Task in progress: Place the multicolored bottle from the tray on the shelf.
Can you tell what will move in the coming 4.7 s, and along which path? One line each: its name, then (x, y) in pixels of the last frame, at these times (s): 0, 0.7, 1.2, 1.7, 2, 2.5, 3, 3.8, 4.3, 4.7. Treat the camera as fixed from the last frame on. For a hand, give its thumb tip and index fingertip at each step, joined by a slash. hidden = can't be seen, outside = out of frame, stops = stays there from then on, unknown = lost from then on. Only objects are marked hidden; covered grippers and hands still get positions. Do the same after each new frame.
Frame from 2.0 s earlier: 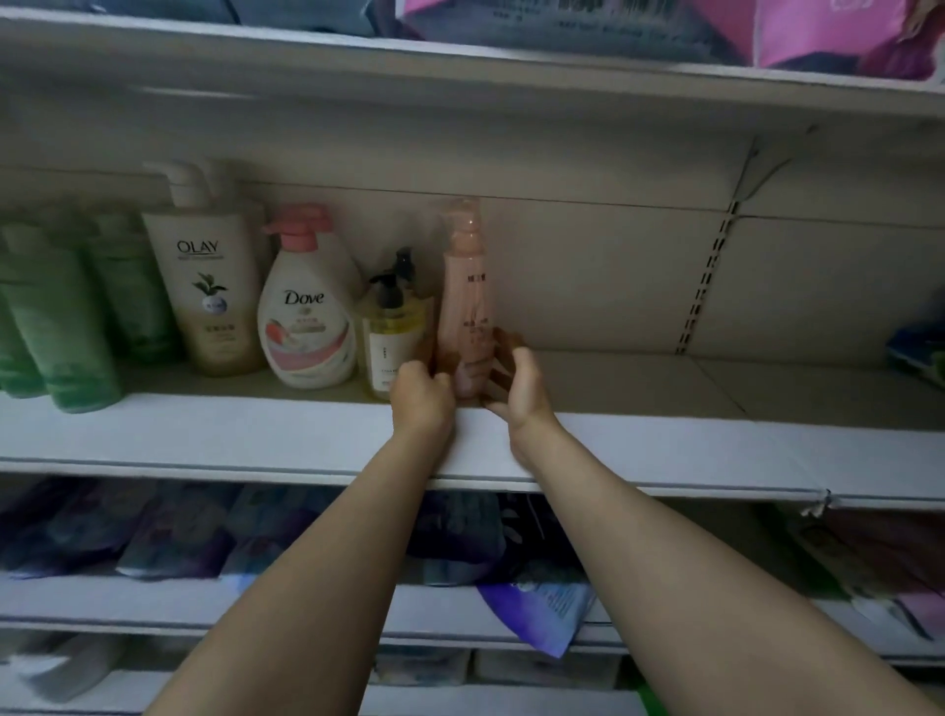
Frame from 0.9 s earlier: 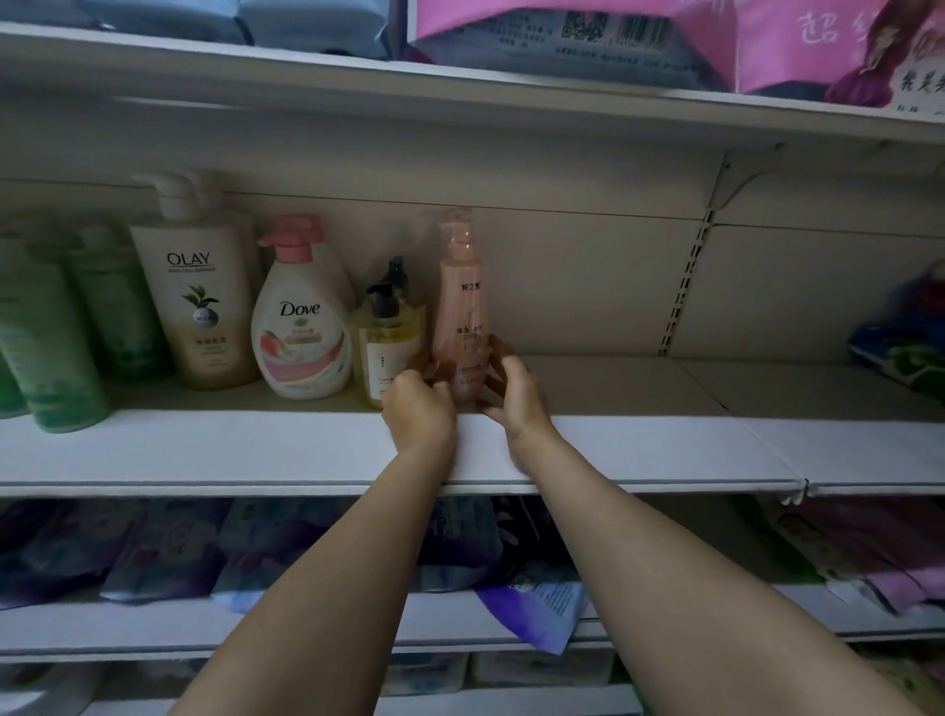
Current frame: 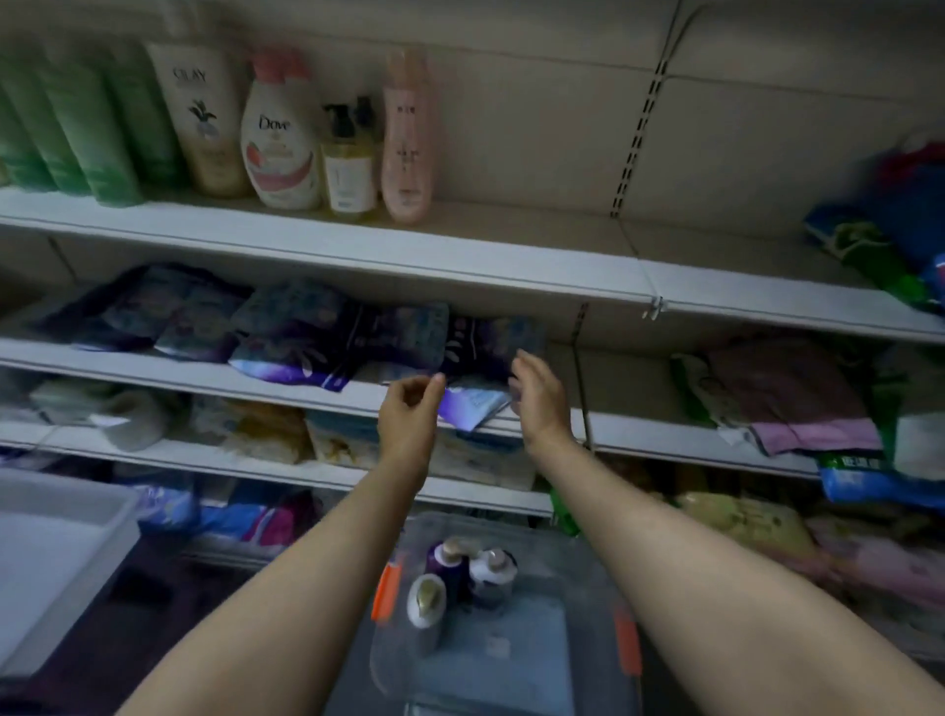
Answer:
white and purple LUX bottle: (492, 579) (492, 579) (492, 579) (498, 582) (507, 585) (528, 549) (554, 421) (536, 260) (519, 185) (499, 176)
left hand: (440, 381)/(435, 388) (495, 559)/(485, 551) (506, 560)/(494, 543) (499, 583)/(496, 565) (513, 580)/(505, 566) (542, 480)/(538, 475) (569, 278)/(574, 287) (575, 294)/(552, 240) (529, 227)/(504, 165) (490, 223)/(472, 149)
right hand: (509, 361)/(506, 354) (544, 556)/(535, 570) (526, 560)/(516, 571) (528, 567)/(510, 573) (541, 573)/(523, 579) (571, 504)/(544, 513) (621, 395)/(545, 410) (616, 259)/(535, 286) (585, 199)/(538, 204) (553, 192)/(511, 198)

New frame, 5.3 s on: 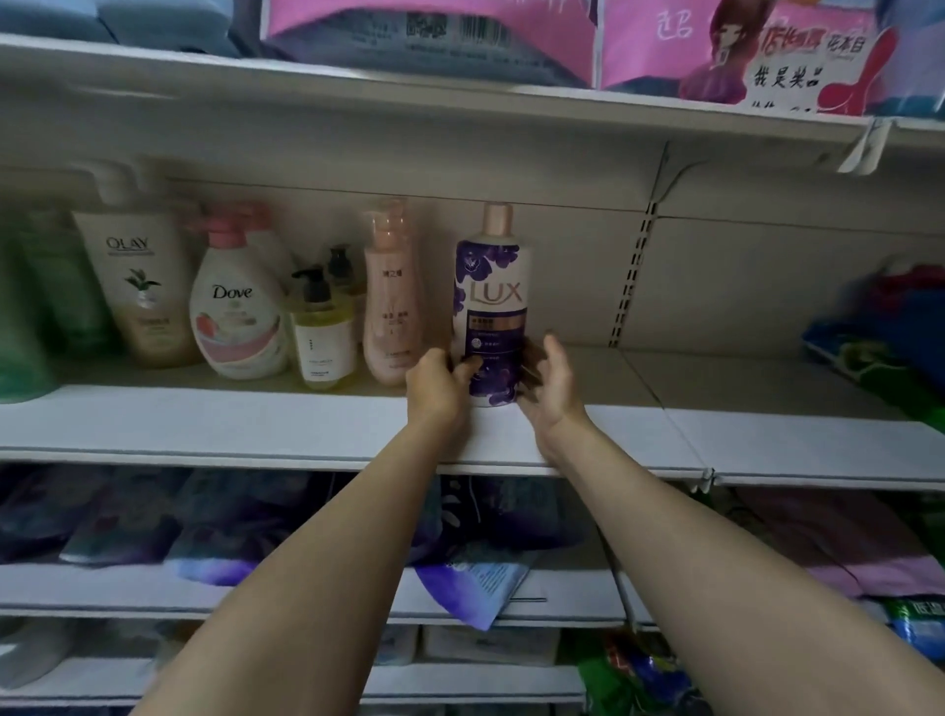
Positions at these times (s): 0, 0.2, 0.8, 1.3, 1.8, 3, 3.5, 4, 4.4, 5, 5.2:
white and purple LUX bottle: (492, 313) (488, 302) (475, 278) (472, 281) stops
left hand: (468, 359)/(462, 369) (459, 364)/(458, 372) (459, 325)/(444, 300) (459, 326)/(440, 312) (464, 325)/(434, 308) (469, 468)/(449, 437) outside outside outside outside outside
right hand: (543, 337)/(506, 346) (538, 327)/(503, 333) (512, 308)/(495, 310) (518, 314)/(505, 318) (499, 309)/(488, 319) (532, 433)/(506, 411) outside outside outside outside outside

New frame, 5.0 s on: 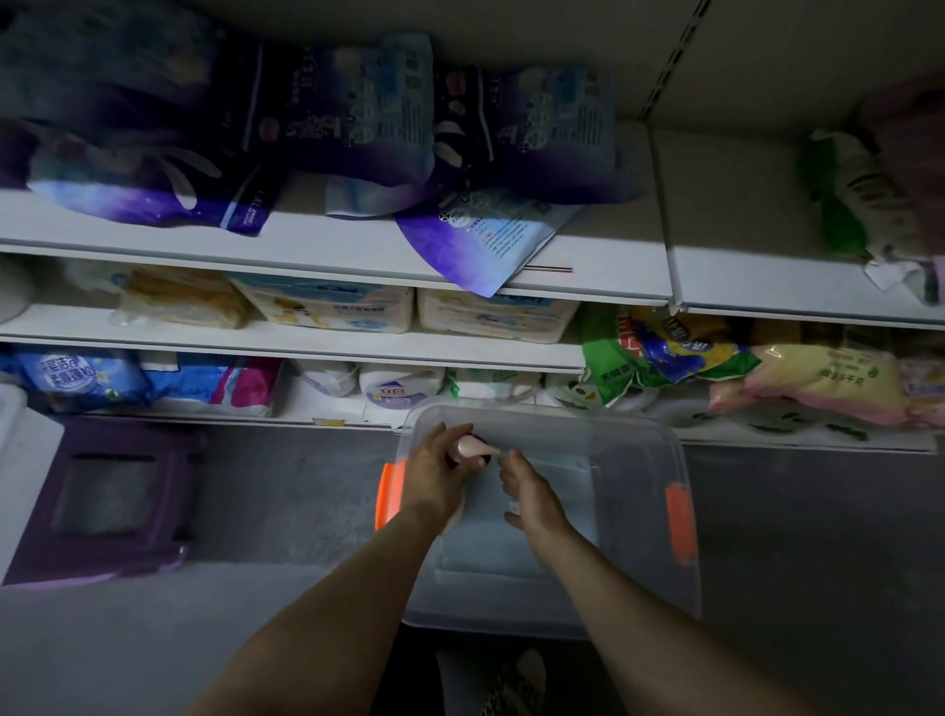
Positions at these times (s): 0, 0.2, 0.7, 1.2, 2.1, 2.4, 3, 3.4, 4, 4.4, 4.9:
magenta LUX pump bottle: (468, 452) (469, 453) (546, 492) (842, 547) hidden hidden hidden hidden outside outside outside
left hand: (479, 462)/(471, 429) (478, 462)/(477, 443) (552, 406)/(551, 399) unknown
right hand: (511, 452)/(502, 460) (518, 456)/(507, 463) (597, 427)/(565, 425) (843, 382)/(699, 421) unknown

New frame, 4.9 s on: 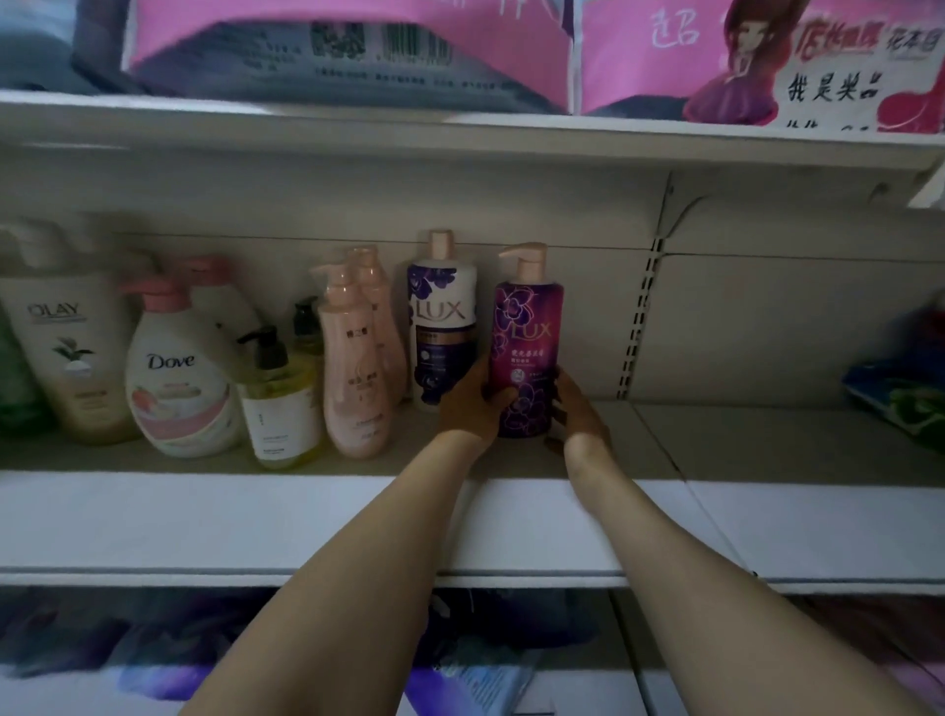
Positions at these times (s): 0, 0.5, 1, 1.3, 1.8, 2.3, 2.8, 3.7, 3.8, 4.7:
white bottle with gold pump: outside outside outside outside outside outside outside outside outside (848, 644)
left hand: (517, 385)/(496, 353) (516, 379)/(498, 346) (497, 412)/(478, 397) (488, 444)/(461, 438) outside/(463, 692) outside outside outside outside outside/(753, 543)
right hand: (557, 376)/(546, 372) (554, 367)/(546, 367) (557, 370)/(572, 371) (563, 405)/(540, 402) outside/(559, 651) outside outside outside outside (911, 617)/(785, 598)

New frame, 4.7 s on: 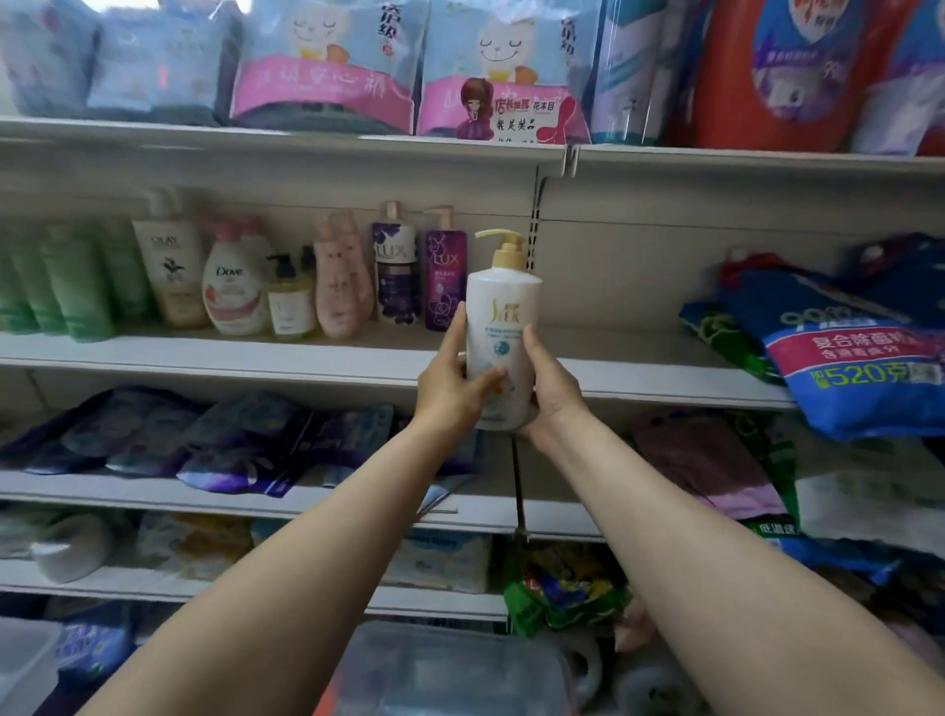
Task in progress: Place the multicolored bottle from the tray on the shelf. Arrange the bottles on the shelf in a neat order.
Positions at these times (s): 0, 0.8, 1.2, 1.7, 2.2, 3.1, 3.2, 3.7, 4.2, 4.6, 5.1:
white bottle with gold pump: (502, 343) (487, 298) (491, 284) (492, 277) (494, 281) (494, 281) (494, 281) (494, 281) hidden hidden hidden
left hand: (502, 370)/(464, 300) (489, 322)/(474, 307) (491, 317)/(479, 290) (491, 311)/(476, 287) (467, 328)/(461, 330) (327, 335)/(324, 343) (294, 333)/(292, 343) (24, 341)/(35, 351) outside outside outside
right hand: (521, 328)/(499, 343) (515, 292)/(498, 301) (512, 288)/(507, 293) (502, 287)/(512, 296) (509, 300)/(508, 304) (382, 337)/(394, 344) (351, 337)/(364, 342) (81, 338)/(99, 351) outside outside outside

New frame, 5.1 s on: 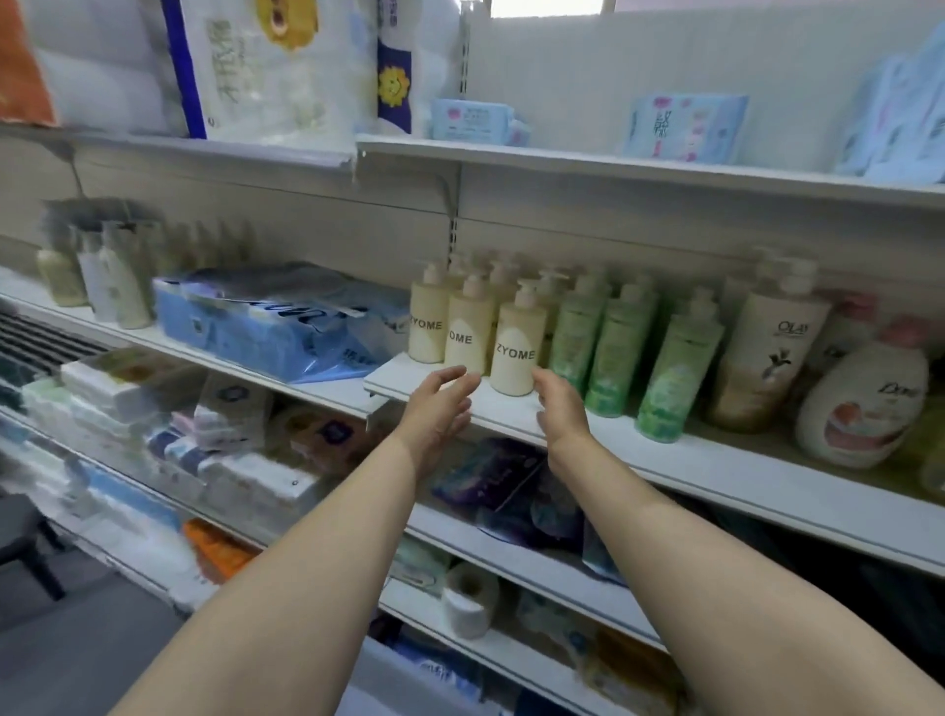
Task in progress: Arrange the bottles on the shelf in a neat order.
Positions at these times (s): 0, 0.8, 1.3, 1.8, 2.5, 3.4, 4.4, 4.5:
left hand: (479, 375)/(471, 371) (495, 333)/(518, 344) (499, 326)/(524, 338) (496, 320)/(524, 331) (496, 323)/(516, 330) (495, 322)/(513, 328) (507, 314)/(530, 322) (506, 313)/(531, 322)
right hand: (530, 372)/(523, 372) (532, 354)/(514, 354) (535, 347)/(525, 347) (545, 339)/(528, 336) (547, 327)/(529, 331) (550, 305)/(529, 316) (539, 325)/(532, 328) (539, 326)/(533, 329)

